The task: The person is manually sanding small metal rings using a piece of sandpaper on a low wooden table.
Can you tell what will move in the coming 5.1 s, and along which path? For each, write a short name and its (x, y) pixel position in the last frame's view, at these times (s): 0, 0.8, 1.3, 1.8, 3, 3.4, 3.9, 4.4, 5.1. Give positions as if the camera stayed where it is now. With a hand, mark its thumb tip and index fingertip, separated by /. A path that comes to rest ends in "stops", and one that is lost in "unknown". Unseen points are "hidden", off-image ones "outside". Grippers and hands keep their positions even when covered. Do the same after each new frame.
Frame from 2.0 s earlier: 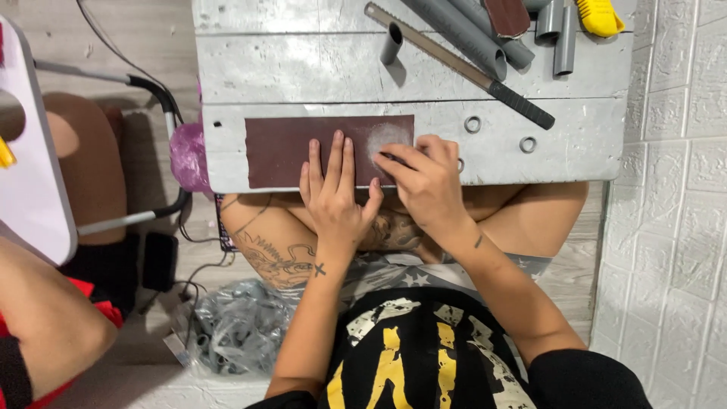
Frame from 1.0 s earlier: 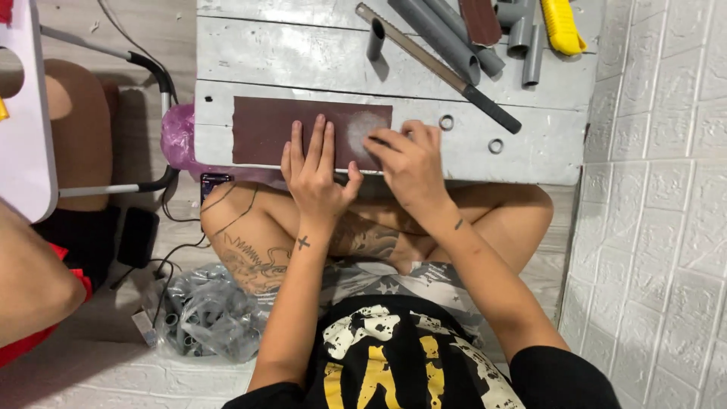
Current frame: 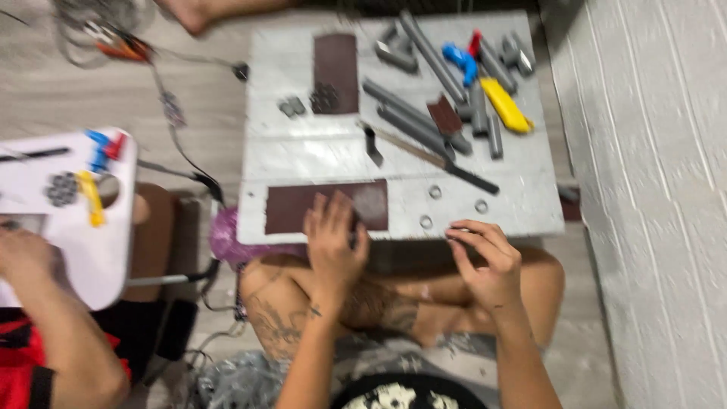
small gray ring: (451, 234) (451, 231) (449, 234) (446, 237) (445, 228) (443, 217) (443, 217) (453, 215) (372, 210)
small gray ring: (426, 223) (426, 223) (426, 223) (437, 236) (430, 231) (433, 225) (433, 216) stops
left hand: (361, 228)/(352, 201) (398, 245)/(403, 249) (60, 238)/(59, 241) (442, 251)/(443, 228) (434, 231)/(433, 204) (434, 226)/(432, 199) (434, 225)/(427, 196) (367, 230)/(343, 199) (361, 227)/(343, 196)
right hand: (450, 239)/(447, 234) (449, 236)/(448, 229) (451, 237)/(448, 229) (452, 250)/(450, 236) (444, 234)/(443, 220) (445, 224)/(441, 220) (450, 231)/(444, 219) (453, 224)/(450, 211) (382, 223)/(371, 210)

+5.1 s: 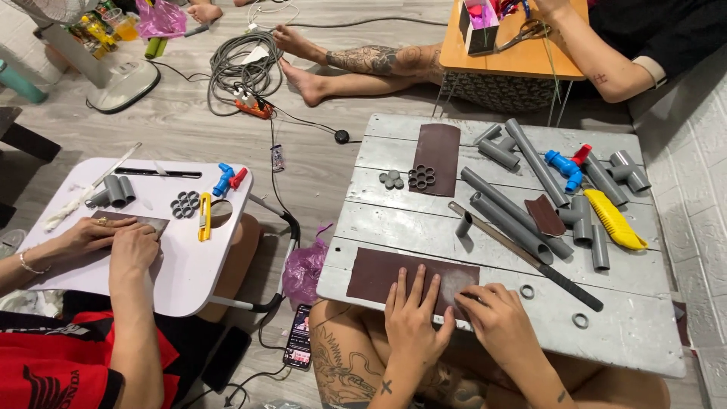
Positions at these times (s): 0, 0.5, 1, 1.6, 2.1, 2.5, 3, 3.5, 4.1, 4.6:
small gray ring: (461, 297) (462, 288) (464, 302) (468, 298) (467, 295) (465, 280) (465, 280) (465, 280) (457, 277) (463, 276)
left hand: (449, 311)/(437, 276) (449, 312)/(437, 278) (449, 312)/(437, 279) (450, 312)/(440, 280) (455, 306)/(446, 274) (453, 306)/(442, 273) (346, 296)/(380, 253) (405, 367)/(400, 291) (451, 311)/(431, 273) (458, 307)/(434, 271)
right hand: (468, 312)/(459, 296) (472, 305)/(460, 291) (477, 317)/(461, 300) (473, 307)/(461, 302) (466, 298)/(466, 288) (475, 297)/(478, 287) (351, 399)/(334, 338) (363, 303)/(349, 254) (462, 288)/(459, 273) (464, 282)/(460, 271)

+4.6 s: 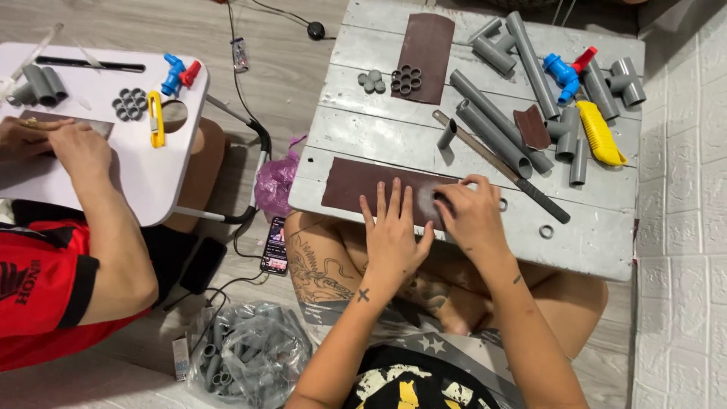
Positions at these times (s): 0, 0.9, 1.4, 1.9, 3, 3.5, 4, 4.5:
small gray ring: (437, 195) (508, 232) (507, 230) (503, 227) (429, 194) stops
left hand: (429, 226)/(408, 189) (485, 232)/(487, 209) (494, 225)/(491, 214) (492, 223)/(490, 215) (421, 209)/(395, 170) stops
right hand: (437, 201)/(434, 190) (496, 237)/(506, 224) (501, 234)/(504, 224) (500, 233)/(499, 226) (435, 200)/(426, 192) stops

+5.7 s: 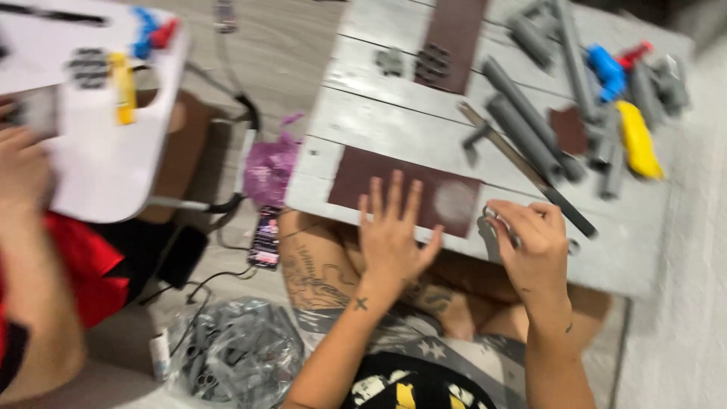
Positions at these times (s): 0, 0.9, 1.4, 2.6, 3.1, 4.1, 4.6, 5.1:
small gray ring: (490, 212) (550, 252) (549, 251) (546, 251) stops
small gray ring: hidden (537, 244) (533, 244) (532, 245) (531, 248) (529, 250) stops
left hand: (438, 229)/(419, 181) (527, 244)/(543, 202) (525, 245)/(540, 205) (526, 249)/(545, 208) (527, 250)/(547, 211) (523, 252)/(543, 213) (522, 252)/(543, 213) (530, 256)/(541, 217)
right hand: (489, 214)/(486, 206) (546, 254)/(551, 244) (547, 254)/(542, 251) (544, 256)/(546, 244) (545, 254)/(538, 249) (543, 258)/(542, 246) (543, 259)/(536, 253) (539, 263)/(546, 250)

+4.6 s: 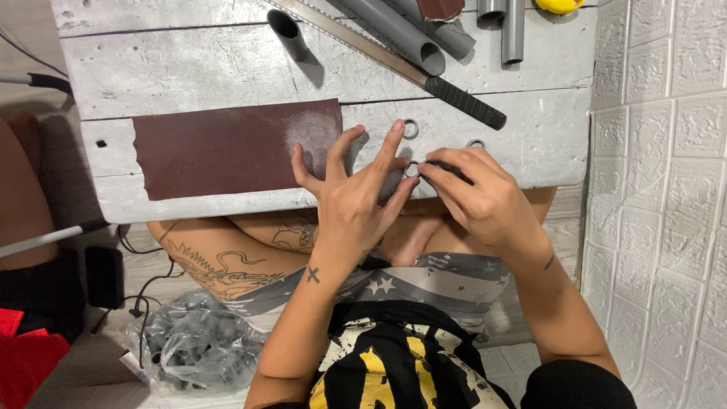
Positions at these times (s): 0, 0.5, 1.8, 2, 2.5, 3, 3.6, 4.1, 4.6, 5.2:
small gray ring: (424, 169) (426, 168) (431, 167) (409, 181) (320, 163) (310, 147) (315, 157) (322, 158) (312, 130) (329, 148)
left hand: (409, 172)/(401, 122) (418, 174)/(404, 126) (389, 178)/(371, 131) (312, 174)/(265, 127) (319, 180)/(275, 138) (318, 179)/(275, 138) (318, 177)/(275, 135) (321, 178)/(280, 137) (318, 182)/(272, 138) (321, 186)/(274, 142)
right hand: (430, 175)/(420, 170) (430, 179)/(428, 163) (430, 180)/(423, 171) (403, 192)/(395, 183) (318, 168)/(306, 162) (311, 157)/(299, 152) (312, 162)/(299, 155) (321, 165)/(308, 158) (317, 153)/(303, 140) (326, 164)/(315, 154)

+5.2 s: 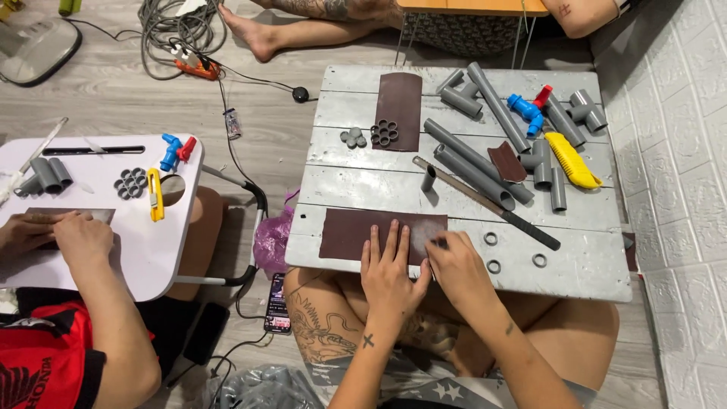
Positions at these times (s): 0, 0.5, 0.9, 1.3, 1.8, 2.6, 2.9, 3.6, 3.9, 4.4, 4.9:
small gray ring: (434, 242) (448, 249) (483, 258) (517, 267) (509, 264) (487, 262) (433, 246) (419, 234) (424, 245) (415, 235) (426, 215)
left hand: (426, 264)/(407, 228) (421, 267)/(403, 229) (426, 263)/(422, 239) (490, 269)/(502, 241) (488, 266)/(499, 240) (410, 254)/(385, 217) (412, 262)/(386, 223) stops
right hand: (430, 252)/(424, 244) (441, 255)/(444, 244) (551, 385)/(622, 391) (514, 271)/(516, 257) (508, 269)/(507, 263) (485, 268)/(481, 263) (432, 250)/(428, 248) (420, 242)/(413, 238) (423, 250)/(417, 244) (416, 243)/(409, 238) (426, 226)/(420, 223)

